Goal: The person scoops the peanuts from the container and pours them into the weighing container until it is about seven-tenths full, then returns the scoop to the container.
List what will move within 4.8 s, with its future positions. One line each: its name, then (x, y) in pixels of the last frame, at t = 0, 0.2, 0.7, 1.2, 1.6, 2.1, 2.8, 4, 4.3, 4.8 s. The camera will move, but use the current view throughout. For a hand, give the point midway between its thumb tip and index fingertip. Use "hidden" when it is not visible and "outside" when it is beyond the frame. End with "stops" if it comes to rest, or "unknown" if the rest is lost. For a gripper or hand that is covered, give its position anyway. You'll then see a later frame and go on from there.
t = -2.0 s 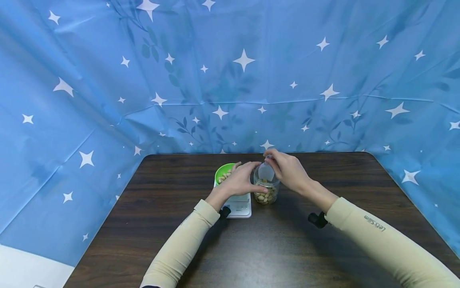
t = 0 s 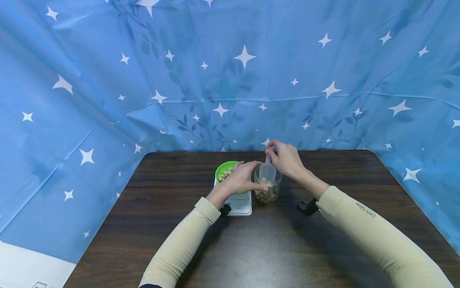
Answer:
translucent plastic scoop: (267, 170) (265, 175) (265, 173) (268, 168) (269, 167) (271, 165) (272, 164) (277, 157) (275, 153) (264, 149)
left hand: (270, 176) (270, 175) (270, 176) (269, 177) (269, 176) (269, 176) (269, 176) (267, 175) (261, 172) (241, 171)
right hand: (269, 150) (265, 158) (269, 154) (275, 147) (280, 146) (284, 144) (289, 143) (300, 140) (299, 136) (288, 133)

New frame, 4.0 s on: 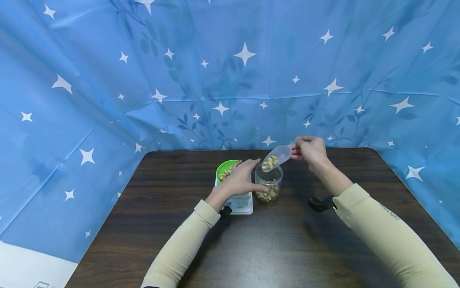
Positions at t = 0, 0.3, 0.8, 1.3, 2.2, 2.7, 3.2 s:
translucent plastic scoop: (278, 156) (276, 152) (265, 148) (255, 151) (249, 151) (260, 151) (274, 156)
left hand: (268, 173) (262, 171) (242, 170) (234, 174) stops
right hand: (301, 138) (300, 135) (289, 132) (277, 134) (266, 131) (281, 129) (297, 134)

